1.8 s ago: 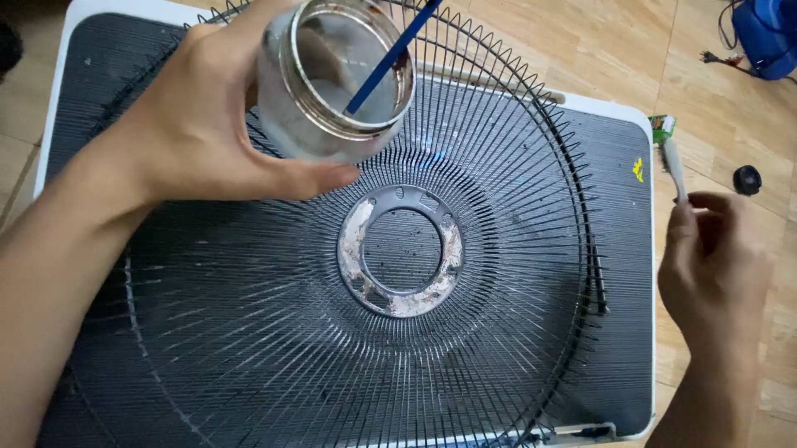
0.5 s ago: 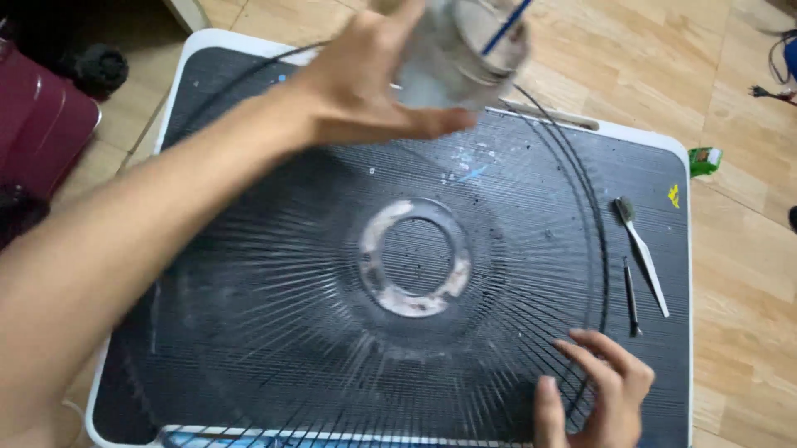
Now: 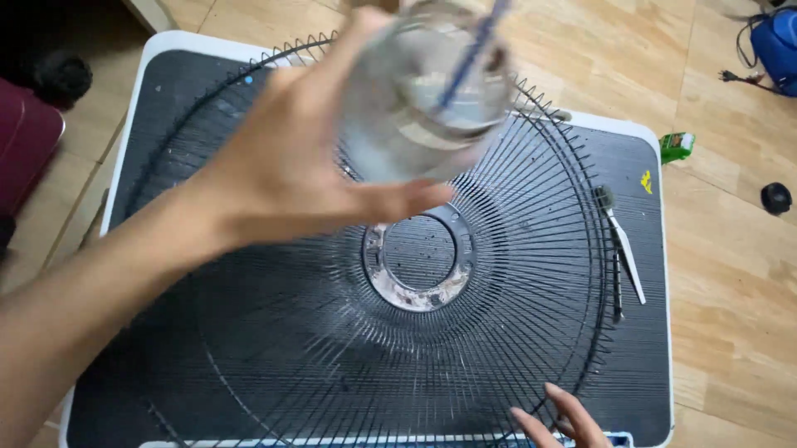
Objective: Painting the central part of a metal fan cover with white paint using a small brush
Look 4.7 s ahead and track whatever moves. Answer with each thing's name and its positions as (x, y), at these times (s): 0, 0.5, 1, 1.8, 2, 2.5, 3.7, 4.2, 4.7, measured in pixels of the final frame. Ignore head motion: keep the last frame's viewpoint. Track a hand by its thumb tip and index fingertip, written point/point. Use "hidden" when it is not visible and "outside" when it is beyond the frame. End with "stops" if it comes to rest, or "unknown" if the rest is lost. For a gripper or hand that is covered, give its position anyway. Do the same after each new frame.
glass jar: (426, 93) (293, 206) (319, 153) (341, 222) (328, 207) (309, 183) stops
blue-handled paintbrush: (477, 47) (319, 102) (360, 60) (548, 244) (592, 198) (585, 275) (582, 299) (603, 289) (602, 291)
left hand: (448, 193)/(432, 48) (340, 270)/(278, 144) (352, 243)/(310, 96) (353, 283)/(336, 158) (344, 271)/(316, 144) (347, 269)/(289, 130) stops
right hand: (518, 423)/(544, 389) (565, 405)/(543, 343) (532, 401)/(533, 384) (458, 244)/(449, 243) (627, 164)/(602, 180) (567, 258)/(545, 249) (551, 278)/(525, 273) (590, 272)/(563, 273) (579, 267)/(556, 270)

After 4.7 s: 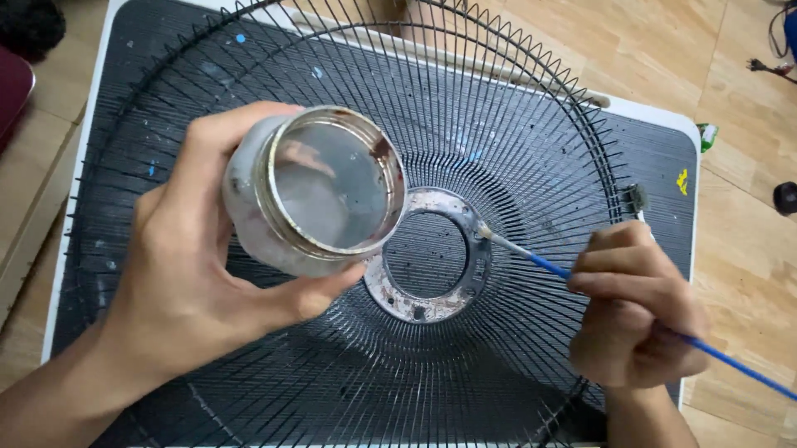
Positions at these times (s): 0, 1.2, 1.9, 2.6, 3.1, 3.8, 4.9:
glass jar: (315, 190) (325, 208) (335, 215) (320, 199) (320, 203) (321, 201) (212, 160)
blue-handled paintbrush: (641, 316) (643, 321) (665, 241) (622, 351) (631, 338) (621, 343) (218, 289)
left hand: (358, 284)/(294, 119) (360, 288)/(304, 128) (345, 288)/(323, 132) (353, 275)/(294, 119) (351, 280)/(298, 128) (353, 280)/(301, 127) (295, 275)/(281, 148)
right hand: (616, 287)/(588, 288) (650, 315)/(599, 306) outside/(715, 246) (599, 327)/(574, 330) (594, 301)/(573, 307) (600, 324)/(572, 318) (608, 280)/(616, 268)

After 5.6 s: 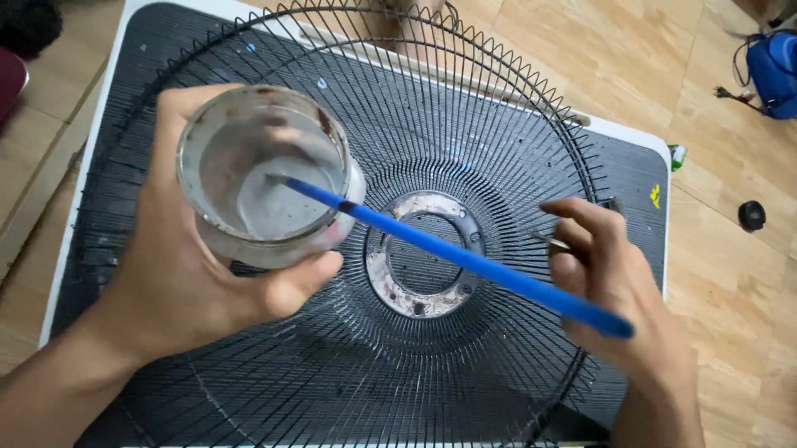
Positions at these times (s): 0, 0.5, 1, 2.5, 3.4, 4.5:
glass jar: (269, 177) (260, 163) (260, 164) (262, 154) (260, 165) (268, 173)
blue-handled paintbrush: (448, 251) (390, 287) (369, 284) (506, 179) (514, 195) (503, 168)
thin metal scraping tool: (548, 239) (516, 195) (506, 229) (545, 246) (550, 238) (531, 235)
left hand: (326, 266)/(264, 109) (321, 261)/(265, 107) (326, 269)/(270, 117) (318, 253)/(253, 97) (319, 265)/(261, 112) (324, 267)/(264, 120)
right hand: (559, 243)/(556, 201) (519, 206)/(526, 188) (501, 242)/(511, 224) (506, 235)/(523, 249) (504, 234)/(517, 222) (487, 236)/(505, 242)

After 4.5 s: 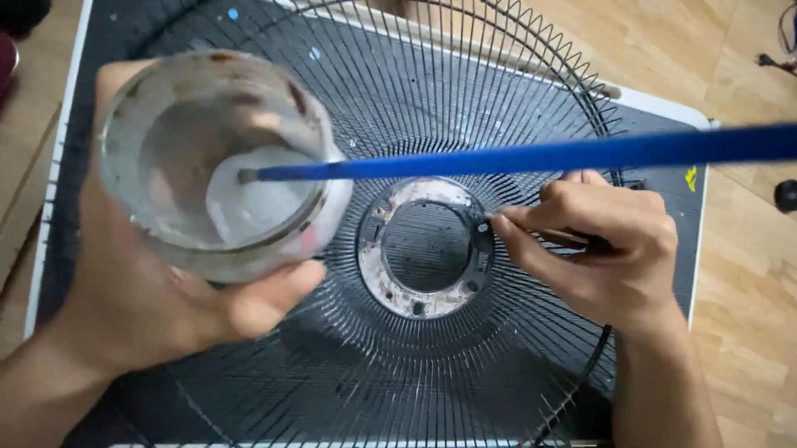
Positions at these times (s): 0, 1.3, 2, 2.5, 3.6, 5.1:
glass jar: (224, 167) (200, 149) (211, 160) (215, 144) (205, 167) (205, 176)
blue-handled paintbrush: (517, 158) (503, 73) (533, 153) (530, 114) (520, 139) (510, 174)
thin metal scraping tool: (548, 233) (578, 264) (575, 264) (571, 262) (570, 273) (569, 279)
left hand: (300, 277)/(215, 100) (283, 262)/(187, 69) (291, 264)/(209, 104) (295, 256)/(204, 74) (288, 271)/(207, 107) (291, 274)/(201, 115)
right hand: (496, 232)/(517, 241) (527, 252)/(552, 282) (529, 253)/(545, 273) (528, 252)/(546, 272) (530, 261)/(551, 283) (530, 264)/(549, 293)

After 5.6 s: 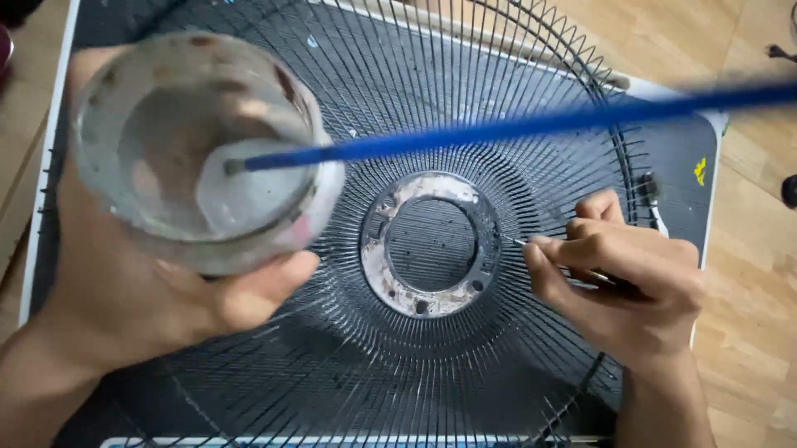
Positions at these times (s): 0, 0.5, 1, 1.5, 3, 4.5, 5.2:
glass jar: (207, 153) (212, 167) (204, 141) (207, 160) (204, 166) (271, 183) (263, 186)
blue-handled paintbrush: (513, 128) (518, 142) (525, 82) (529, 134) (505, 166) (718, 237) (685, 332)
thin metal scraping tool: (570, 265) (568, 271) (563, 266) (557, 266) (548, 237) outside (710, 264)
left hand: (298, 266)/(212, 115) (296, 277)/(206, 87) (293, 248)/(190, 74) (294, 268)/(196, 96) (289, 282)/(173, 58) (289, 281)/(243, 68) (303, 288)/(234, 65)
right hand: (525, 257)/(544, 276) (524, 262)/(546, 283) (522, 256)/(540, 281) (517, 260)/(531, 273) (535, 247)/(537, 235) outside (700, 308)/(636, 317)

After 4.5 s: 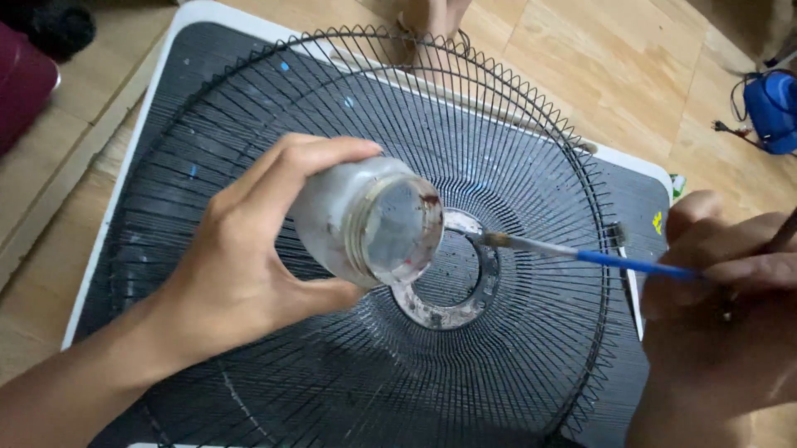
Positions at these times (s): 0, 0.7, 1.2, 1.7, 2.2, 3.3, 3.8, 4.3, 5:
glass jar: (369, 221) (370, 224) (370, 220) (364, 217) (368, 222) (357, 201) stops
blue-handled paintbrush: (660, 269) (644, 336) (651, 345) (638, 366) (659, 324) (560, 126) (541, 136) (553, 145) (536, 147)
thin metal scraping tool: (766, 255) (657, 288) (674, 293) (676, 329) hidden (571, 272) (562, 289) (543, 267) (538, 267)
left hand: (365, 291)/(371, 154) (381, 295)/(370, 154) (382, 295)/(367, 152) (380, 297)/(362, 151) (379, 298)/(365, 155) (382, 299)/(358, 137) (378, 298)/(357, 138) (380, 302)/(359, 143) (378, 302)/(357, 146)
right hand: (746, 264)/(722, 288) (653, 319)/(610, 327) (637, 305)/(630, 301) (648, 358)/(667, 305) (753, 311)/(716, 338) (547, 273)/(554, 254) (555, 301)/(544, 295) (564, 281)/(543, 291) (578, 284)/(556, 292)

